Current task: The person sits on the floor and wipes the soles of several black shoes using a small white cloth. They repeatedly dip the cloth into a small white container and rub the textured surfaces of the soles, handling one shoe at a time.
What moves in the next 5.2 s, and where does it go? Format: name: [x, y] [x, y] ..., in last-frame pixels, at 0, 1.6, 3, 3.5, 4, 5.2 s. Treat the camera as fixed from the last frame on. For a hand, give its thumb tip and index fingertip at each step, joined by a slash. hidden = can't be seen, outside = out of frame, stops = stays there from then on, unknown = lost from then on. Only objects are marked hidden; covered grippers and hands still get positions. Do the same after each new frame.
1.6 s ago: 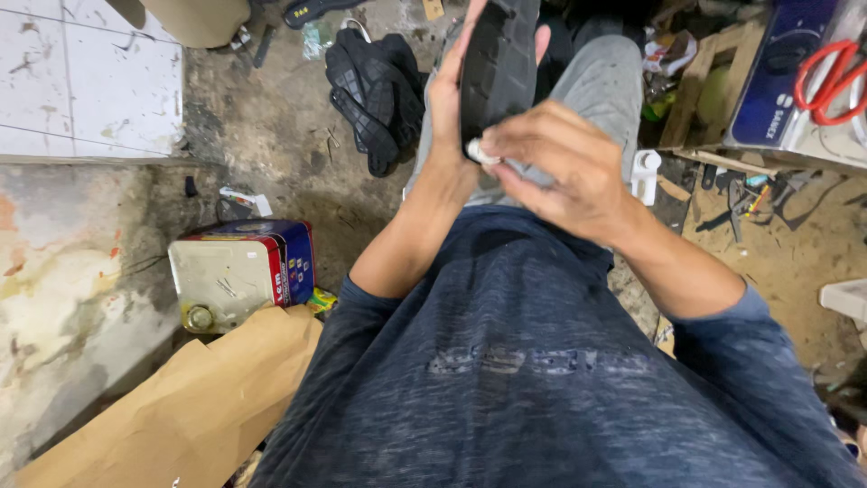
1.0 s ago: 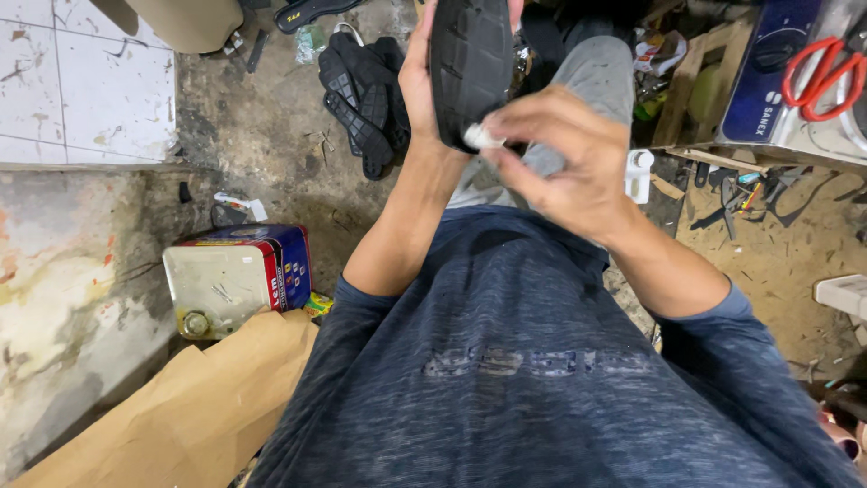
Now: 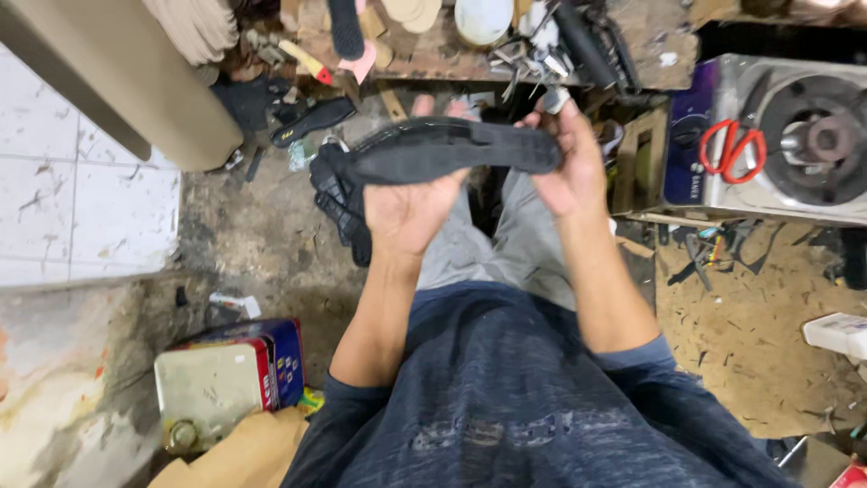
small white cloth: [554, 99] hidden [450, 224] [455, 214] [454, 214] [457, 222]
black textured shoe sole: [454, 149] [418, 148] [458, 175] [467, 167] [462, 168] [425, 175]
left hand: [385, 132]/[428, 98] [402, 152]/[401, 104] [391, 165]/[444, 125] [399, 164]/[465, 138] [407, 155]/[456, 127] [408, 175]/[407, 126]
right hand: [574, 104]/[554, 98] [493, 19]/[505, 16] [462, 234]/[457, 215] [468, 224]/[466, 206] [459, 233]/[457, 216] [464, 235]/[461, 219]

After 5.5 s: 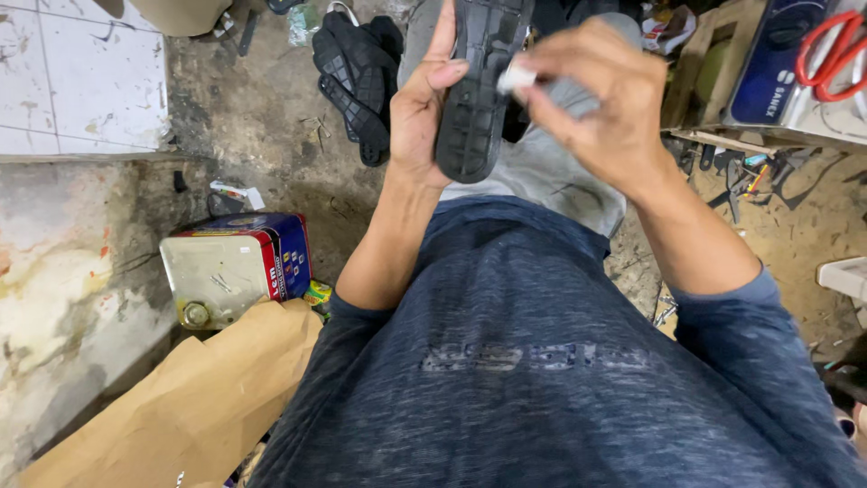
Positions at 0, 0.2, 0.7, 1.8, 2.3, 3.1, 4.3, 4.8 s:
small white cloth: [515, 77] [500, 124] [558, 11] outside [545, 84] [556, 82] [538, 86] [590, 100]
black textured shoe sole: [481, 68] [478, 67] [493, 86] [509, 100] [372, 92] [326, 123] stops
left hand: [454, 66]/outside [449, 80]/outside [463, 96]/[482, 14] [478, 138]/[506, 61] [329, 117]/[319, 84] [476, 128]/[471, 80] [460, 172]/[444, 132] outside
right hand: [515, 102]/[521, 76] [515, 122]/[517, 98] [571, 34]/[575, 15] [566, 8]/[585, 0] [544, 97]/[551, 78] [556, 76]/[556, 62] [536, 83]/[534, 66] [586, 99]/[596, 82]

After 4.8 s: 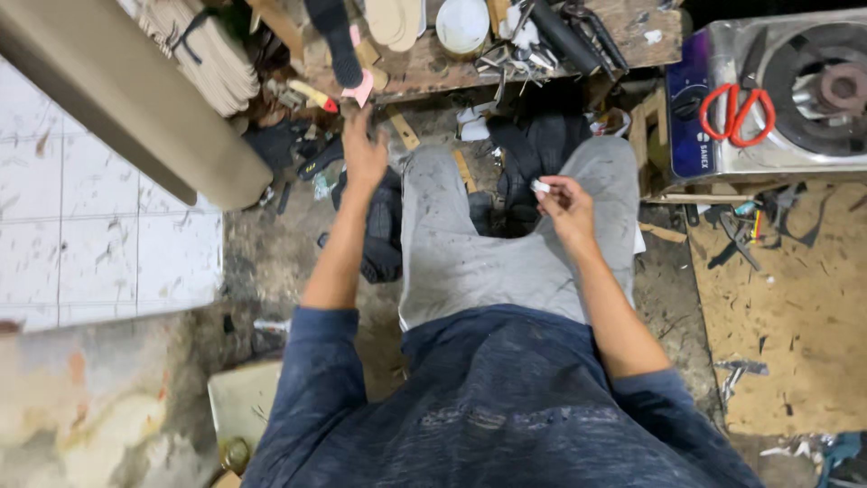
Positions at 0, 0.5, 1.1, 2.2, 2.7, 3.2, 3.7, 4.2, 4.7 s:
small white cloth: [540, 186] [579, 211] [553, 192] [491, 39] [480, 65] [466, 98] [448, 142] [441, 212] [441, 204]
black textured shoe sole: [333, 37] [318, 12] [269, 126] [432, 247] [409, 232] [433, 146] [460, 147] stops
left hand: [387, 123]/[369, 90] [364, 48]/[332, 32] [259, 131]/[249, 118] [429, 241]/[429, 203] [393, 228]/[404, 201] [413, 149]/[422, 112] [440, 128]/[450, 97] [434, 123]/[449, 90] [426, 121]/[449, 93]
right hand: [536, 186]/[540, 172] [575, 212]/[582, 200] [552, 196]/[558, 182] [490, 44]/[490, 29] unknown

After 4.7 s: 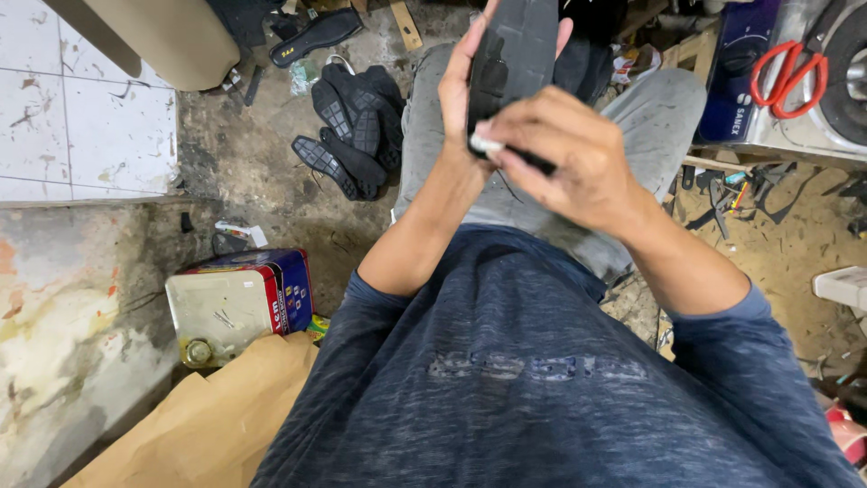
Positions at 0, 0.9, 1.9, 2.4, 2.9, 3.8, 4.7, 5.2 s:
small white cloth: [485, 141] [512, 101] [514, 115] [567, 41] [561, 63] [540, 64] [594, 30] [603, 33]
black textured shoe sole: [515, 61] [485, 61] [479, 98] [487, 115] [491, 113] [502, 133] stops
left hand: [473, 21]/outside [439, 19]/[482, 7] [450, 68]/[488, 12] [449, 102]/[505, 31] [446, 116]/[509, 39] [463, 140]/[531, 61] [457, 148]/[523, 58] [457, 144]/[522, 49]
right hand: [494, 157]/[484, 135] [516, 117]/[511, 90] [519, 126]/[519, 109] [576, 67]/[579, 42] [577, 71]/[584, 50] [553, 76]/[560, 57] [600, 47]/[613, 13] [606, 53]/[621, 17]

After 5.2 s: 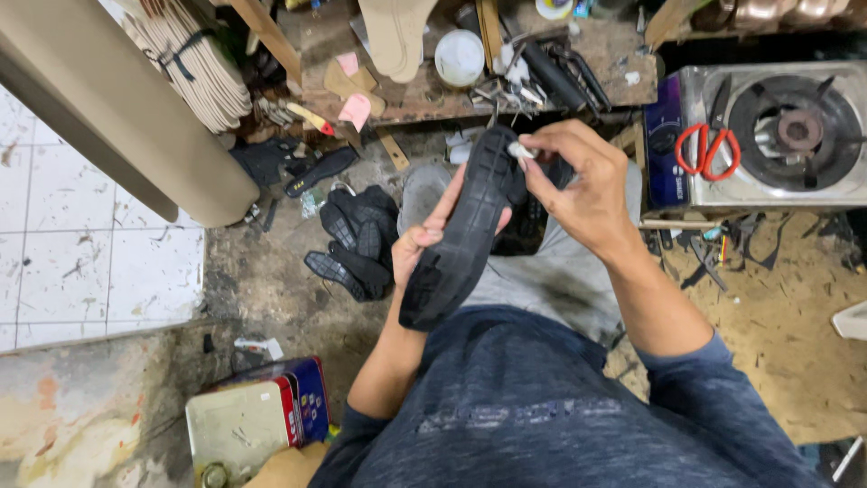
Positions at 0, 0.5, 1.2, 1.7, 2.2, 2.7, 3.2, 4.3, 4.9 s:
small white cloth: [519, 150] [509, 153] [472, 204] [457, 228] [474, 177] [431, 264] [440, 269] [461, 194] [514, 219]
black textured shoe sole: [463, 230] [472, 227] [476, 223] [483, 186] [485, 194] [470, 177] [454, 183] [449, 219] [358, 253]
left hand: [430, 240]/[470, 166] [443, 240]/[487, 165] [427, 191]/[480, 163] [405, 179]/[476, 150] [401, 176]/[479, 147] [381, 173]/[453, 134] [417, 193]/[434, 136] [399, 251]/[432, 193] [338, 289]/[335, 273]
right hand: [525, 163]/[527, 140] [515, 166]/[522, 149] [481, 215]/[481, 198] [467, 233]/[466, 219] [472, 192]/[473, 178] [447, 274]/[443, 257] [455, 283]/[454, 267] [472, 202]/[466, 186] [520, 226]/[521, 204]

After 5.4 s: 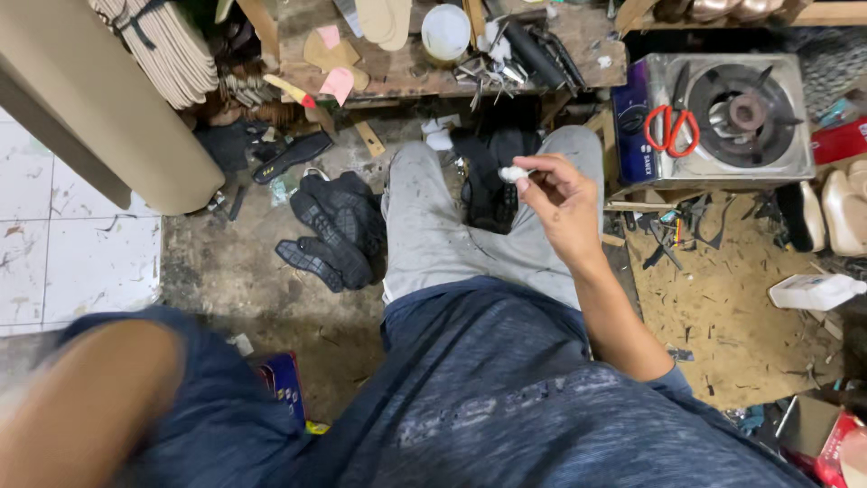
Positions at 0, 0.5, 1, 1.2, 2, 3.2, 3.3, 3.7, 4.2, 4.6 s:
small white cloth: [512, 174] [533, 180] [511, 176] [517, 180] [522, 179] [531, 188] [539, 189] [545, 178] [535, 134] [538, 131]
right hand: [517, 184]/[517, 165] [540, 187]/[540, 170] [517, 188]/[515, 170] [523, 189]/[521, 171] [527, 190]/[525, 174] [534, 199]/[532, 180] [545, 198]/[544, 179] [552, 183]/[550, 167] [535, 120]/[531, 109] [541, 132]/[536, 121]

